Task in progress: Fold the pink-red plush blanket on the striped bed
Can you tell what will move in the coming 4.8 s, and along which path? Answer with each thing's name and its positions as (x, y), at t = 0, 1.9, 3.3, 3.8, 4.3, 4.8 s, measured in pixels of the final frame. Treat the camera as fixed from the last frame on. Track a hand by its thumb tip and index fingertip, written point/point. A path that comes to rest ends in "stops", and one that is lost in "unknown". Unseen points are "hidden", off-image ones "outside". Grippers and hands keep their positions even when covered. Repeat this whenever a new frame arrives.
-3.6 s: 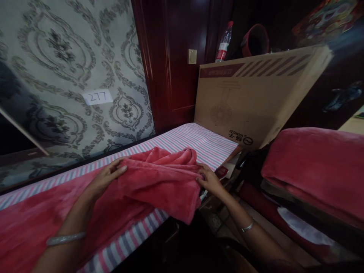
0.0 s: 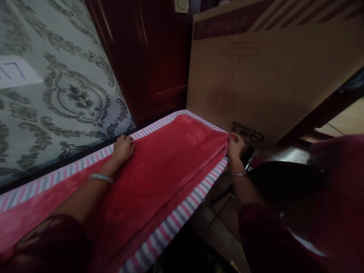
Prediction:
pink-red plush blanket: (131, 186) (147, 168) (141, 167) (138, 167) (121, 170) (115, 178)
left hand: (136, 145)/(136, 145) (122, 145)/(120, 156) (117, 142)/(116, 148) (135, 147)/(133, 148) (170, 178)/(171, 180) (172, 191)/(174, 184)
right hand: (230, 138)/(229, 135) (188, 114)/(190, 114) (210, 130)/(212, 131) (221, 131)/(223, 132) (227, 133)/(228, 133) (224, 136)/(227, 137)

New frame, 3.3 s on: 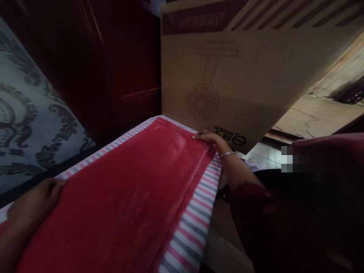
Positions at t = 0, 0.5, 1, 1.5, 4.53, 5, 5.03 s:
pink-red plush blanket: (108, 209) (101, 215) (66, 235) (51, 259) outside outside outside
left hand: (59, 177)/(59, 186) (92, 184)/(90, 184) (158, 220)/(160, 219) (164, 242)/(164, 227) outside unknown
right hand: (193, 138)/(195, 139) (206, 138)/(207, 138) (213, 140)/(212, 139) (210, 144)/(211, 143) unknown

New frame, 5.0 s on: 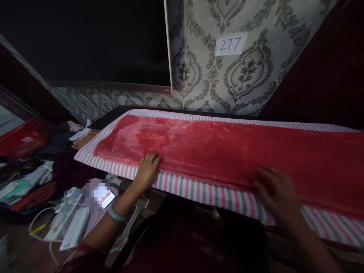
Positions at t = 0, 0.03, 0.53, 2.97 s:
pink-red plush blanket: (233, 155) (233, 155) (213, 150) (209, 151)
left hand: (156, 168)/(162, 158) (154, 168)/(160, 158) (137, 167)/(145, 157) (126, 118)/(124, 121)
right hand: (256, 182)/(255, 168) (246, 183)/(244, 169) (216, 182)/(208, 176) unknown

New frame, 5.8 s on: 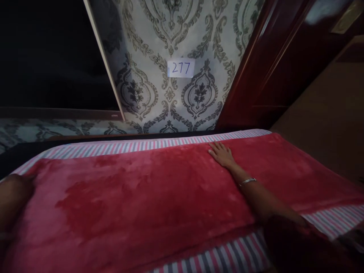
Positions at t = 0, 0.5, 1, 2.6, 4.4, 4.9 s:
pink-red plush blanket: (185, 190) (179, 190) (205, 191) (208, 197) (186, 177) (183, 176)
right hand: (208, 149)/(208, 143) (209, 149)/(208, 145) (206, 253)/(193, 227) (207, 243)/(196, 242) (256, 203)/(246, 190) (285, 198)/(273, 192)

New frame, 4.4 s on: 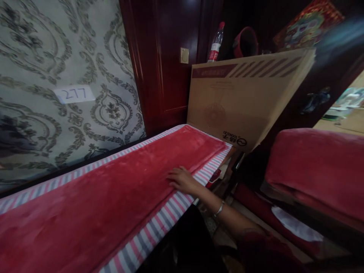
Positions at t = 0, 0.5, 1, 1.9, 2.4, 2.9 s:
pink-red plush blanket: (102, 199) (106, 198) (98, 213) (114, 196) (115, 193) (115, 199)
right hand: (169, 186)/(164, 180) (190, 171)/(184, 171) (179, 185)/(173, 181) (173, 191)/(168, 186) (199, 154)/(199, 153) (192, 159)/(192, 153)

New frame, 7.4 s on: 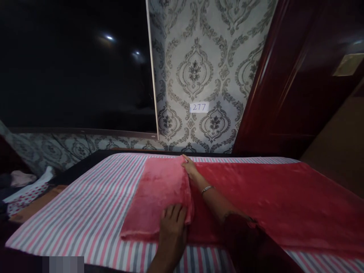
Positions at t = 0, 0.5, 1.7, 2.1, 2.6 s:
pink-red plush blanket: (236, 199) (243, 201) (240, 201) (234, 198) (238, 202)
left hand: (182, 221)/(188, 208) (187, 231)/(196, 213) (195, 222)/(196, 200) (195, 225)/(198, 203) (192, 216)/(195, 206)
right hand: (181, 164)/(183, 155) (189, 166)/(192, 158) (180, 171)/(181, 163) stops

